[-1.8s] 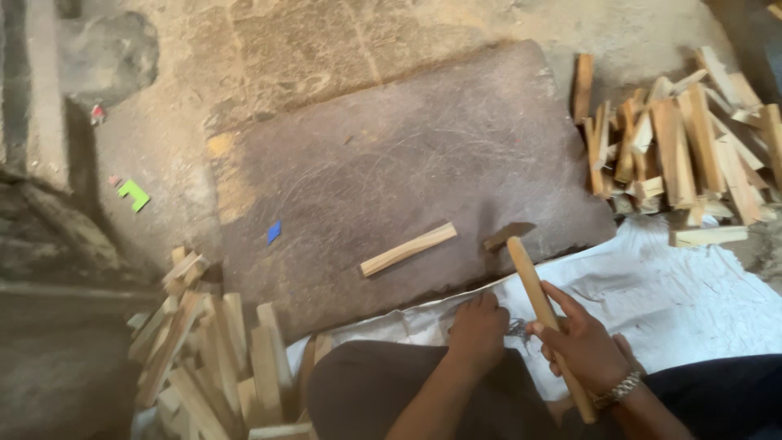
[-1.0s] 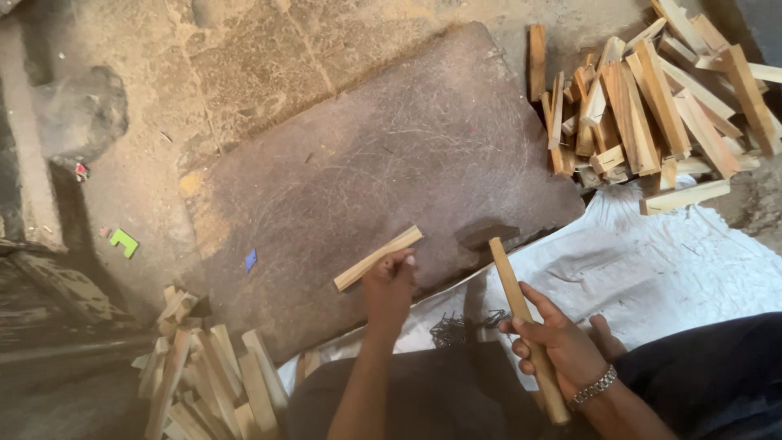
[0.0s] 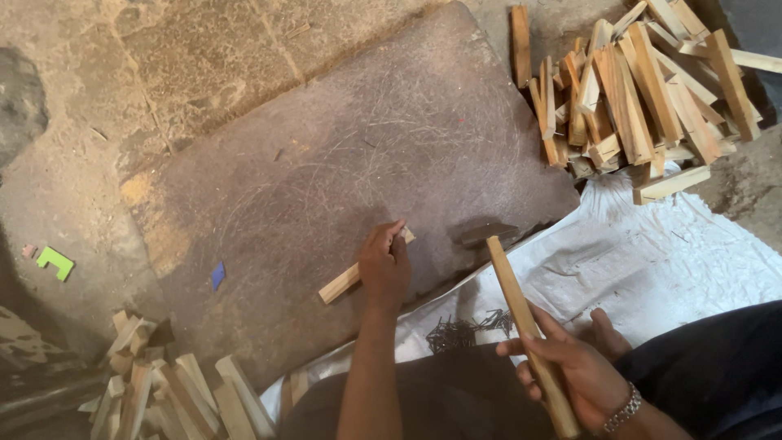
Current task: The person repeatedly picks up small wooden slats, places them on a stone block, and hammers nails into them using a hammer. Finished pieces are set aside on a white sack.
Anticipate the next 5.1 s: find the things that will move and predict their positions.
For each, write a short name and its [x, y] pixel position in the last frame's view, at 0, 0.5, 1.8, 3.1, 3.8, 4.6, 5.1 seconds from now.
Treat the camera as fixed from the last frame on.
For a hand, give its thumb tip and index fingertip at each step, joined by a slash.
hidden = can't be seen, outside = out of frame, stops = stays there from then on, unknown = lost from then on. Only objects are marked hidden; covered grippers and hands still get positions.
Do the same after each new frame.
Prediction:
wooden-handled hammer: [523, 315] [511, 297] [500, 289] [497, 265] [522, 290] [511, 293] [504, 283]
wooden slat: [365, 266] [365, 268] [368, 268] [395, 259] [395, 259] [389, 251] [376, 250]
left hand: [400, 233]/[403, 223] [405, 234]/[399, 218] [408, 245]/[394, 222] [487, 325]/[484, 323] [461, 292]/[454, 279] [404, 224]/[406, 218] [410, 225]/[407, 215]
right hand: [525, 330]/[516, 306] [517, 342]/[521, 292] [513, 349]/[517, 303] [508, 323]/[512, 278] [524, 324]/[529, 285] [509, 325]/[514, 287] [507, 324]/[514, 272]

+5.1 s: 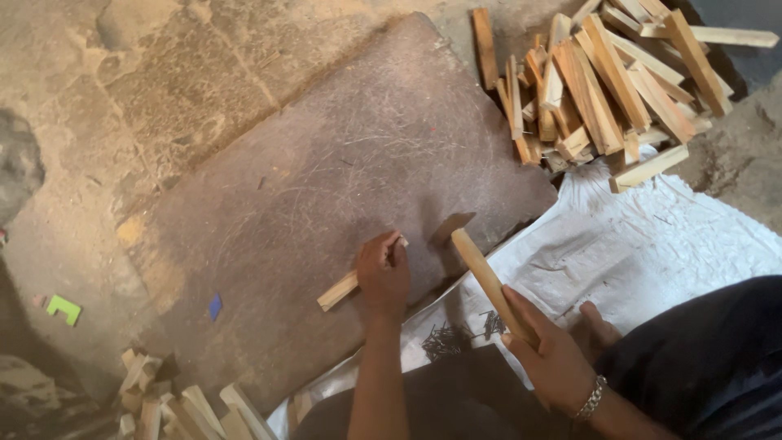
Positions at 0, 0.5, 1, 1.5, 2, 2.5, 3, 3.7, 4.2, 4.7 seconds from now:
wooden-handled hammer: [495, 293] [454, 280] [458, 280] [505, 311] [500, 300] [518, 304] [518, 301] [514, 308] [513, 287] [497, 294]
wooden slat: [362, 273] [355, 279] [363, 278] [367, 275] [499, 116] [540, 106] stops
wooden slat: hidden hidden hidden hidden hidden hidden outside [389, 270] [375, 283] [375, 283]
left hand: [399, 242]/[395, 233] [397, 246]/[359, 219] [394, 251]/[361, 222] [372, 271]/[357, 248] [486, 132]/[453, 125] [280, 368]/[260, 368] [247, 421]/[224, 434] [362, 298]/[346, 280] [465, 341]/[455, 328] [477, 344]/[477, 339]
right hand: [501, 335]/[504, 281] [477, 327]/[462, 281] [482, 325]/[476, 298] [503, 353]/[509, 310] [505, 346]/[507, 301] [522, 332]/[523, 294] [522, 334]/[522, 291] [517, 340]/[519, 300] [513, 336]/[525, 284] [507, 342]/[508, 290]

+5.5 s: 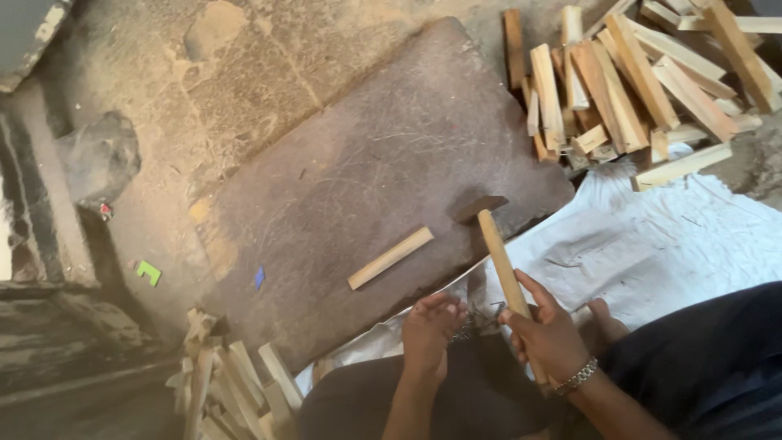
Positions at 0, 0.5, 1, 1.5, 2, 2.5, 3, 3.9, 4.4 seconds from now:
wooden-handled hammer: [510, 284] [500, 271] [504, 264] [515, 281] [516, 288] [514, 286] [492, 271] [473, 273] [487, 268]
left hand: [451, 306]/[448, 297] [447, 303]/[449, 298] [457, 307]/[464, 302] [449, 292]/[450, 286] [421, 233]/[420, 228] [423, 232]/[423, 226] [424, 234]/[415, 217] [420, 239]/[386, 208] [423, 247]/[404, 217]
right hand: [504, 316]/[515, 273] [497, 301]/[506, 268] [491, 276]/[500, 244] [510, 311]/[524, 274] [511, 318]/[524, 280] [509, 317]/[524, 280] [503, 321]/[508, 275] [493, 317]/[487, 280] [505, 324]/[502, 279]

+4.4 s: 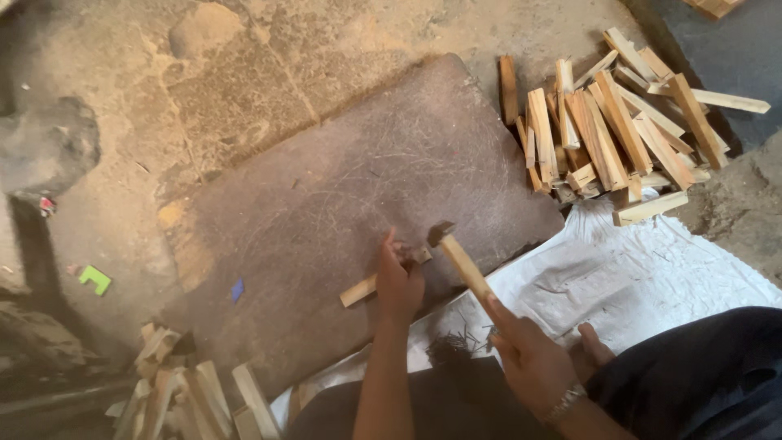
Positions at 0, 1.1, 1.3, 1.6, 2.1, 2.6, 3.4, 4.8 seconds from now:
wooden-handled hammer: [480, 288] [501, 273] [482, 283] [503, 294] [505, 297] [505, 300] [501, 299] [469, 283]
left hand: [412, 267]/[394, 236] [487, 335]/[477, 329] [493, 352]/[490, 340] [486, 336]/[487, 335] [460, 315]/[449, 314] [422, 275]/[422, 271] [414, 244]/[416, 240] [411, 250]/[383, 224]
right hand: [497, 345]/[495, 300] [513, 319]/[518, 276] [505, 332]/[501, 285] [516, 341]/[522, 293] [508, 338]/[513, 294] [506, 339]/[512, 294] [502, 340]/[512, 297] [484, 323]/[474, 281]

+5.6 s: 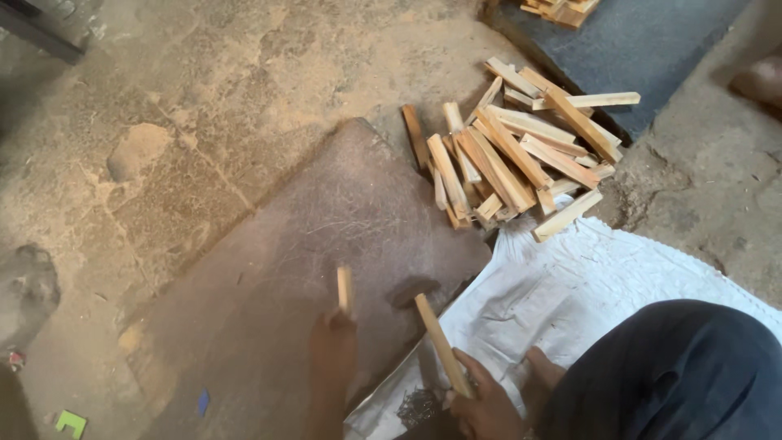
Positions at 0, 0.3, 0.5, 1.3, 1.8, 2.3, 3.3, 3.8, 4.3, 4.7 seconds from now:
wooden slat: [345, 303] [445, 190] [468, 182] stops
wooden slat: hidden hidden hidden outside [259, 380] [350, 338] [334, 353] stops
left hand: [346, 315]/[341, 319] [422, 202]/[411, 207] [415, 265]/[406, 259] outside [214, 390]/[225, 382] [360, 320]/[365, 307] [418, 377]/[418, 377] [380, 357]/[378, 343] [356, 316]/[356, 308] [359, 319]/[361, 310]
right hand: [453, 404]/[454, 357] [449, 401]/[452, 357] [448, 399]/[453, 358] [459, 384]/[461, 344] [445, 386]/[452, 348] [448, 388]/[456, 348] [457, 392]/[453, 342] [445, 388]/[450, 341] [448, 381]/[454, 341] [451, 361]/[449, 339]

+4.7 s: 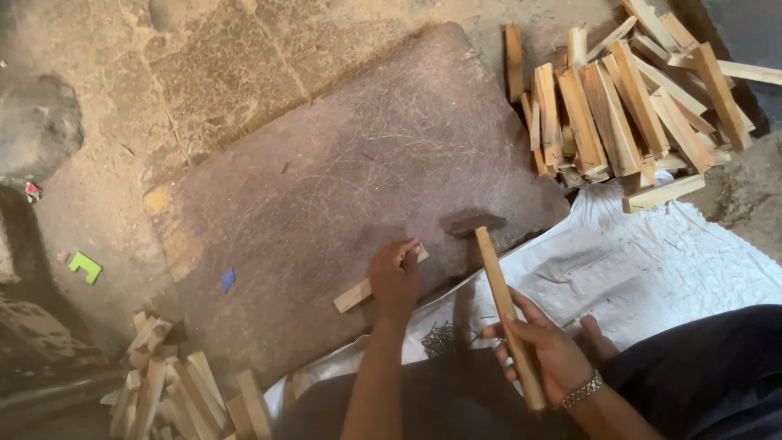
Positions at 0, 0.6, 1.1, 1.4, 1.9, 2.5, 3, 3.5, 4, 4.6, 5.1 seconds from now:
wooden-handled hammer: [503, 302] [479, 283] [523, 293] [471, 289] [521, 287] [522, 291] [515, 285] [489, 268] [514, 308] stops
wooden slat: [380, 279] [374, 281] [379, 280] [377, 280] [413, 240] [393, 251] [383, 251] [380, 265] stops
left hand: [412, 250]/[415, 241] [419, 253]/[390, 224] [410, 258]/[384, 222] [408, 258]/[384, 223] [423, 234]/[409, 219] [378, 274]/[367, 261] [384, 271]/[376, 255] [461, 325]/[459, 317] [480, 337]/[482, 332] [469, 323]/[468, 310] [475, 322]/[473, 308]
right hand: [510, 313]/[504, 290] [489, 334]/[491, 288] [497, 332]/[502, 305] [480, 334]/[485, 287] [544, 313]/[534, 276] [514, 325]/[528, 285] [513, 328]/[526, 288] [494, 314]/[505, 271] [507, 337]/[521, 292] [513, 330]/[520, 288] [512, 329]/[519, 287]

